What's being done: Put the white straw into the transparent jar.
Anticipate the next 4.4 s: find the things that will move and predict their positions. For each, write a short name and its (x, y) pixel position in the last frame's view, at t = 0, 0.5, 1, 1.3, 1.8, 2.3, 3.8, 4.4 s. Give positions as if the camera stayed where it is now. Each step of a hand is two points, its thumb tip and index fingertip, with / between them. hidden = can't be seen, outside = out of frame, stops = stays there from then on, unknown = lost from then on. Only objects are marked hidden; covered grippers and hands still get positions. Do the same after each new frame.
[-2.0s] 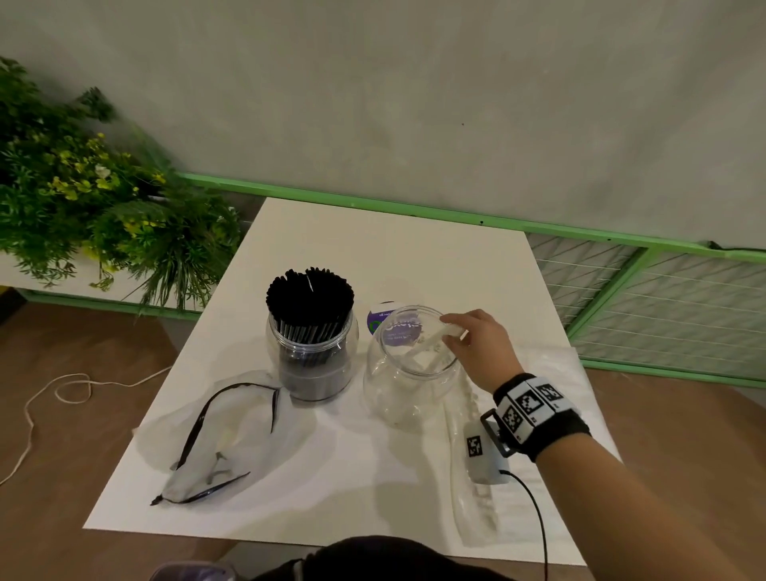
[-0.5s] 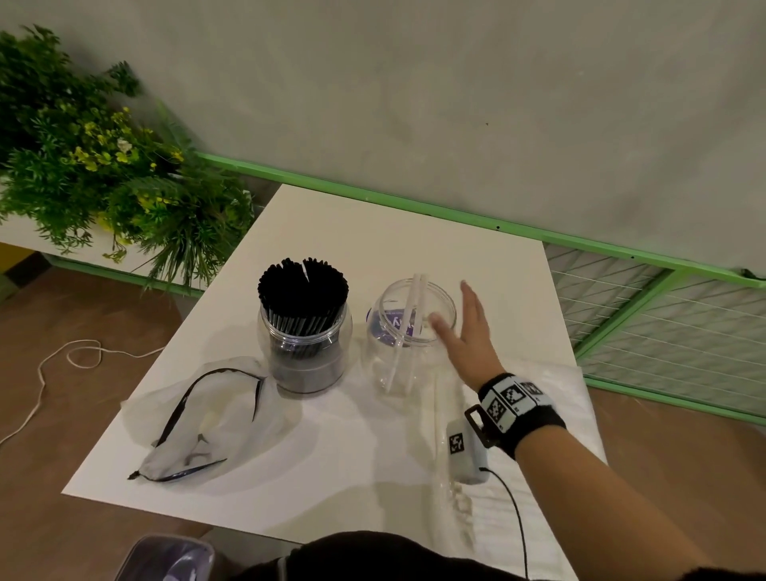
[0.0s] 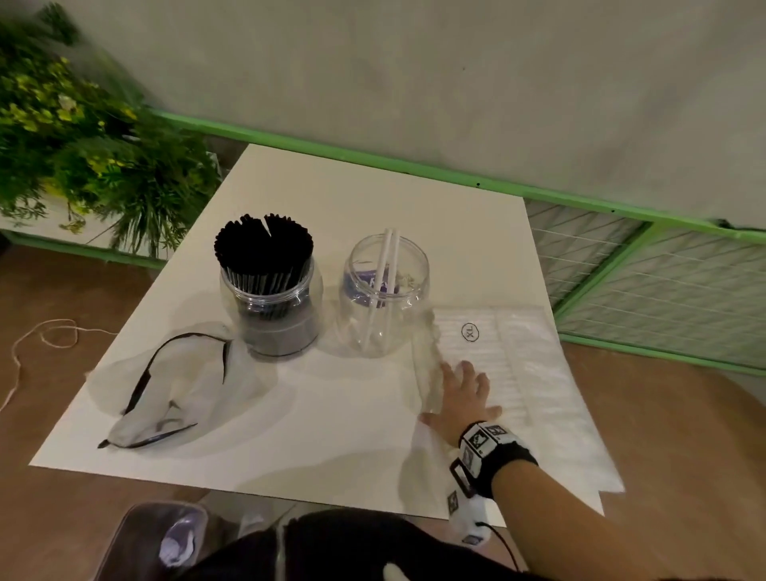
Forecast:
clear plastic straw bag: hidden hidden hidden hidden (487, 406) (420, 363) (387, 345) (403, 340)
bundle of white straws: hidden hidden hidden hidden (471, 416) (405, 377) (380, 363) (398, 359)

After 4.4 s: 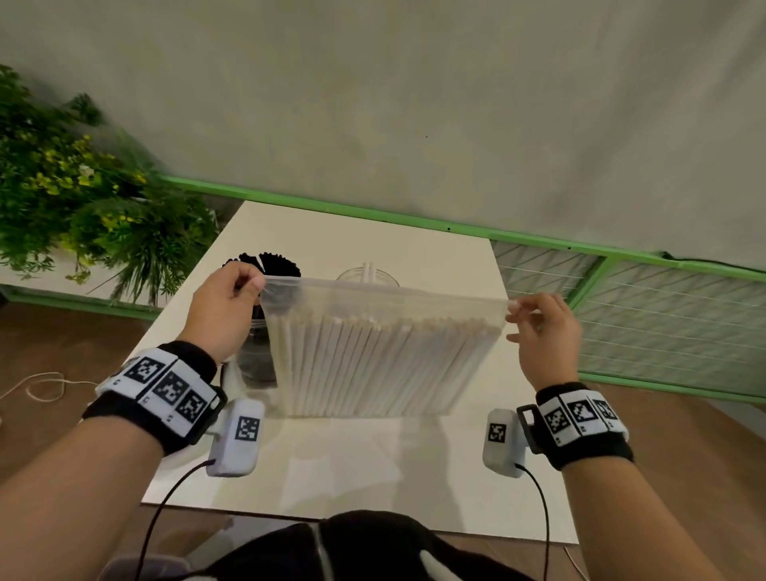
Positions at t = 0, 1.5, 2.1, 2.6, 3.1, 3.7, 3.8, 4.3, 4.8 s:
clear plastic straw bag: (377, 347) (401, 289) (395, 310) (394, 326) (391, 337) stops
bundle of white straws: (373, 364) (409, 301) (400, 310) (398, 318) (393, 324) (385, 375) (378, 387) stops
left hand: (257, 275)/(264, 282) (346, 296)/(350, 268) (330, 292)/(332, 278) (320, 295)/(330, 295) (317, 305)/(326, 305) (300, 305)/(320, 295) (301, 305)/(319, 297) (298, 306)/(317, 308) (297, 308)/(304, 321)
right hand: (520, 308)/(514, 311) (477, 282)/(476, 284) (472, 283)/(470, 277) (477, 291)/(463, 306) (490, 286)/(465, 282) (499, 289)/(477, 279) (492, 293)/(473, 283) (496, 286)/(475, 297) (512, 278)/(507, 281)

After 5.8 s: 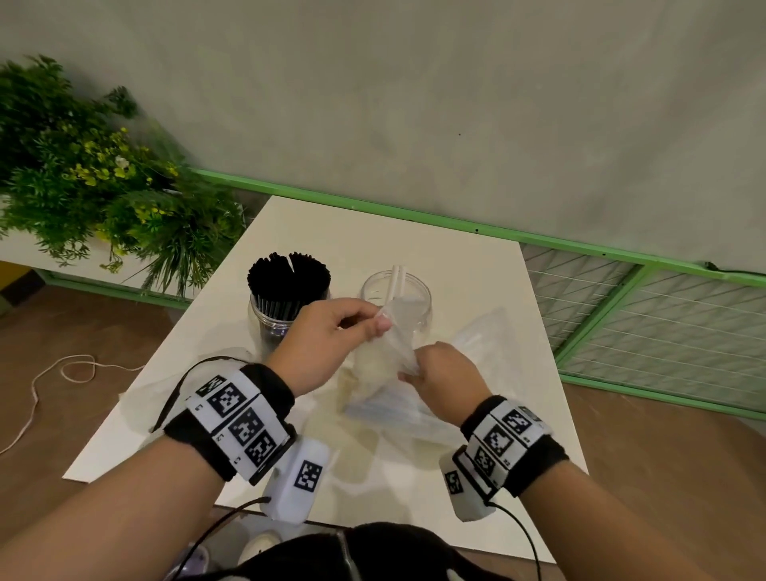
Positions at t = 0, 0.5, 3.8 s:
clear plastic straw bag: (431, 377) (439, 357) (406, 370)
bundle of white straws: (407, 410) (427, 375) (371, 375)
left hand: (388, 319)/(390, 321) (364, 343)/(364, 321) (350, 313)/(374, 336)
right hand: (398, 373)/(412, 372) (452, 333)/(442, 333) (406, 337)/(397, 355)

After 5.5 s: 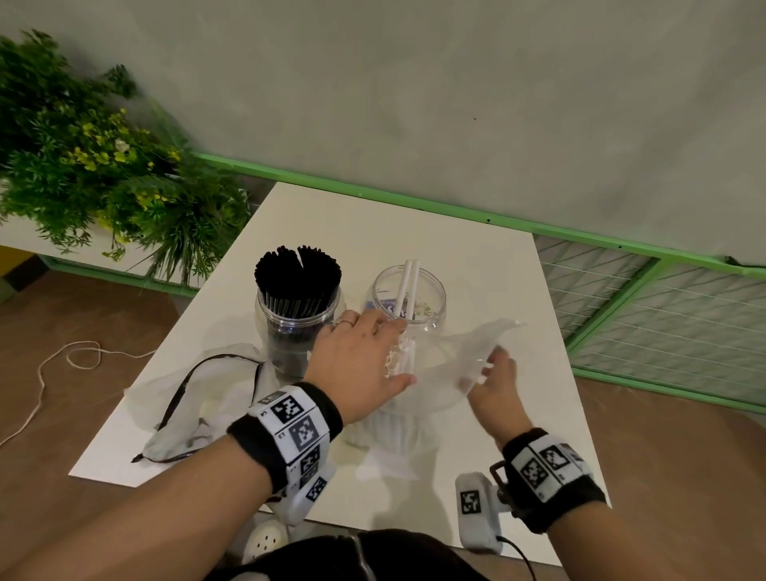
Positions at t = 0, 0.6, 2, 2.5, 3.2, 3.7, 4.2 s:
clear plastic straw bag: (429, 377) (409, 392) (384, 421) (401, 413) (400, 425) (399, 442) (401, 427)
bundle of white straws: (395, 389) (390, 392) (376, 374) (387, 366) (402, 366) (396, 368) (399, 373)
left hand: (417, 374)/(403, 318) (410, 384)/(402, 331) (379, 422)/(376, 322) (385, 391)/(364, 315) (407, 378)/(386, 320) (380, 408)/(373, 346) (393, 417)/(401, 374)
right hand: (451, 368)/(473, 344) (424, 381)/(421, 332) (390, 417)/(370, 345) (397, 375)/(413, 338) (406, 397)/(437, 340) (403, 435)/(431, 389) (412, 407)/(420, 378)

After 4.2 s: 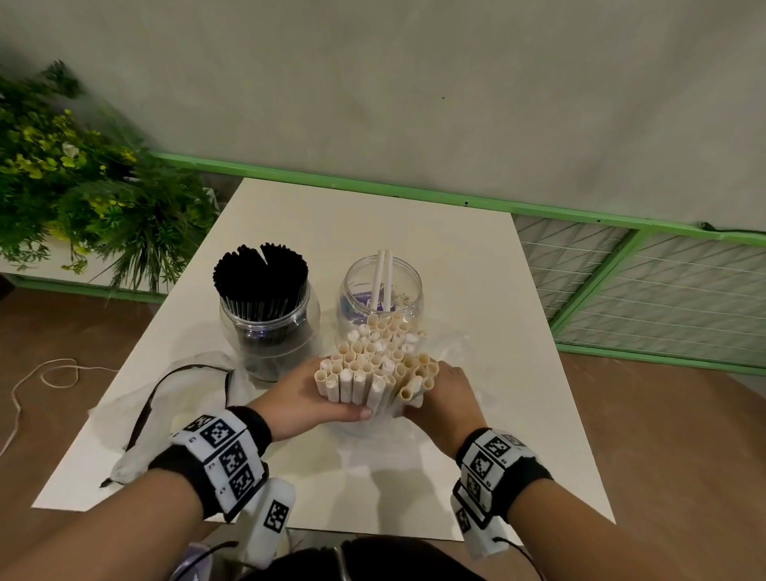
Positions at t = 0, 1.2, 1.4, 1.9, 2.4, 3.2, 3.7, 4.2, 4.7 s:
clear plastic straw bag: (383, 425) (390, 435) (388, 437) (388, 437) (388, 437) (388, 437) (381, 444) (369, 423) (370, 436)
bundle of white straws: (376, 369) (398, 366) (387, 372) (383, 373) (376, 380) (369, 387) (371, 394) (366, 377) (361, 383)
left hand: (369, 418)/(377, 371) (403, 397)/(409, 306) (401, 408)/(402, 314) (405, 400)/(412, 319) (404, 380)/(403, 357) (392, 360)/(391, 347) (397, 362)/(397, 351) (391, 350)/(392, 338) (384, 343)/(387, 331)
right hand: (394, 403)/(401, 372) (381, 417)/(391, 381) (372, 414)/(382, 369) (365, 417)/(375, 381) (360, 418)/(374, 383) (407, 450)/(413, 412) (406, 449)/(391, 420) (394, 419)/(383, 411) (378, 432)/(393, 390)

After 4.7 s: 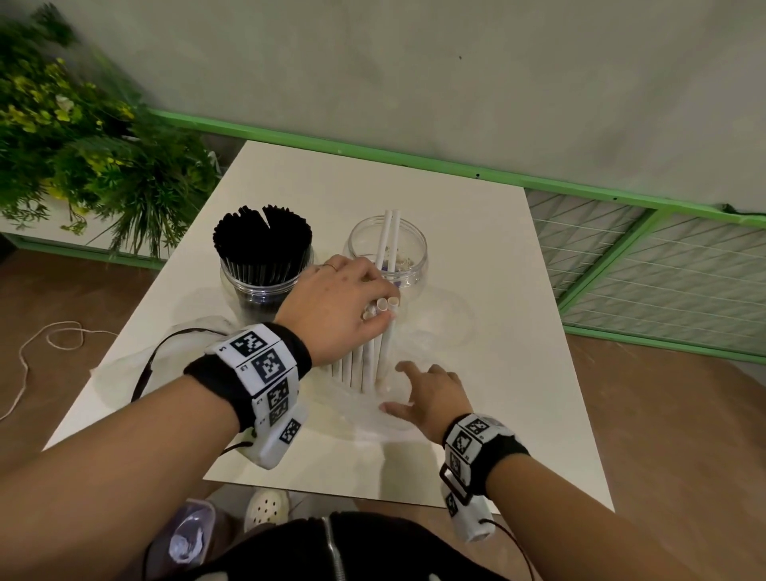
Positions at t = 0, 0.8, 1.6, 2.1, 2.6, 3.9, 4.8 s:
clear plastic straw bag: (371, 405) (367, 409) (374, 397) (380, 398) (386, 393) (354, 403) (354, 403)
bundle of white straws: (365, 351) (364, 357) (358, 355) (363, 356) (368, 352) (346, 349) (332, 328)
left hand: (390, 311)/(393, 300) (394, 319)/(395, 309) (388, 313)/(390, 304) (393, 314)/(395, 304) (387, 321)/(389, 311) (378, 333)/(367, 241) (345, 338)/(328, 259)
right hand: (380, 402)/(395, 361) (368, 424)/(394, 343) (399, 380)/(396, 365) (395, 378)/(418, 344) (431, 359)/(429, 359) (345, 369)/(354, 283) (331, 357)/(322, 323)

